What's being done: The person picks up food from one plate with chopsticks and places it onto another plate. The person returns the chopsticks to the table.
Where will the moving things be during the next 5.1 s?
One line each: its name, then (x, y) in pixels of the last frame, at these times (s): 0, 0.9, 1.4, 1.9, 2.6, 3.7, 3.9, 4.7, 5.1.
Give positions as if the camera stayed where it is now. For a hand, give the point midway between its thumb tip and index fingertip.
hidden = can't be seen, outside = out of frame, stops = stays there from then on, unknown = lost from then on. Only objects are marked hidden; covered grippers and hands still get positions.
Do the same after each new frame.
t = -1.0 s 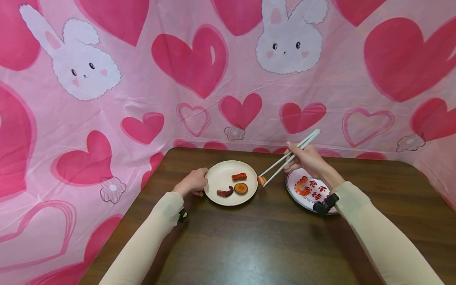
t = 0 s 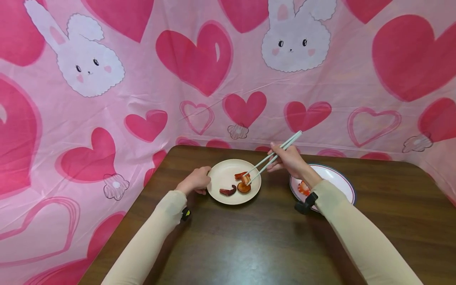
pale green chopsticks: (274, 156) (257, 157) (252, 158) (250, 160) (249, 161) (249, 163) (250, 162) (264, 163) (274, 164)
striped pork belly piece: (246, 180) (230, 180) (226, 181) (224, 183) stops
right hand: (270, 150) (254, 151) (248, 153) (247, 155) (245, 156) (245, 157) (246, 155) (261, 156) (271, 156)

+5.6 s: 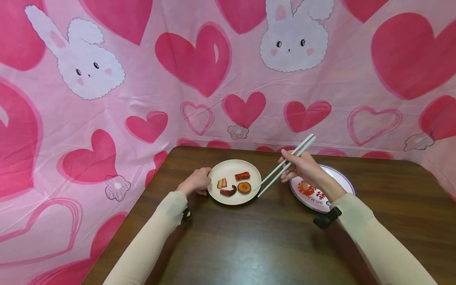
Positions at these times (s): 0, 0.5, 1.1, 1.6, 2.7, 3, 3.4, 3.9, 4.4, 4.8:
pale green chopsticks: (286, 165) (302, 165) (315, 165) (329, 162) (340, 159) (341, 159) (344, 160) (343, 159) (349, 162) (343, 161)
right hand: (282, 158) (299, 159) (312, 158) (325, 157) (336, 156) (337, 156) (341, 155) (339, 155) (344, 158) (338, 157)

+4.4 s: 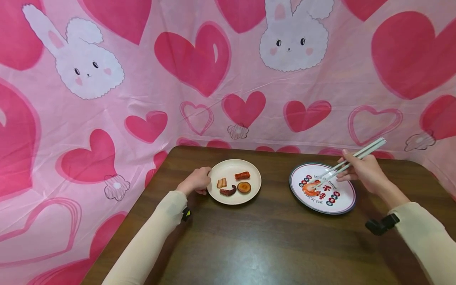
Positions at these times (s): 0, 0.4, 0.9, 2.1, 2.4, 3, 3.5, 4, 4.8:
pale green chopsticks: (349, 162) (343, 161) (344, 162) (344, 159) (340, 158) (331, 156) (324, 155) (314, 155) (299, 154)
orange shrimp: (310, 188) (309, 190) (308, 190) (308, 187) (305, 189) (299, 190) (293, 189) (284, 188) (272, 188)
right hand: (344, 157) (338, 156) (339, 158) (340, 154) (335, 154) (327, 151) (319, 150) (310, 149) (296, 148)

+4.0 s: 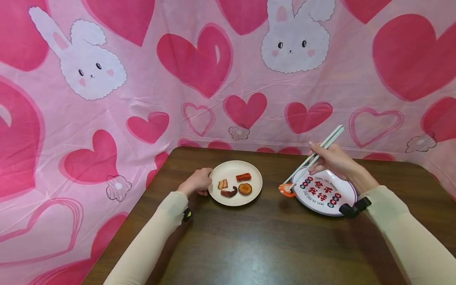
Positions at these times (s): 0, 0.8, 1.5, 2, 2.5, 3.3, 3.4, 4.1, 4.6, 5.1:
pale green chopsticks: (315, 156) (300, 155) (287, 156) (280, 154) (274, 154) (266, 152) (265, 151) (260, 152) stops
orange shrimp: (286, 189) (274, 189) (261, 188) (253, 185) (247, 182) (237, 177) (236, 176) (231, 173) stops
right hand: (311, 151) (297, 150) (283, 150) (276, 148) (271, 148) (262, 145) (262, 145) (258, 146) (254, 148) (254, 148)

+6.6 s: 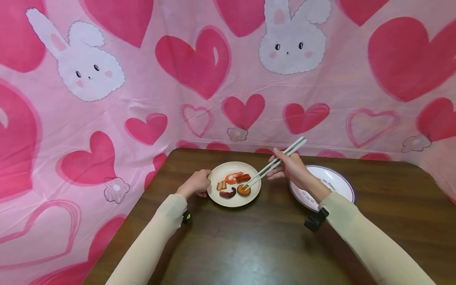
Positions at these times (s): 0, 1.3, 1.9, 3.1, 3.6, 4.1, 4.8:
pale green chopsticks: (275, 163) (295, 175) (301, 177) (306, 178) (299, 183) (288, 209) (280, 225)
right hand: (272, 156) (292, 168) (299, 171) (299, 174) (290, 181) (277, 208) (278, 227)

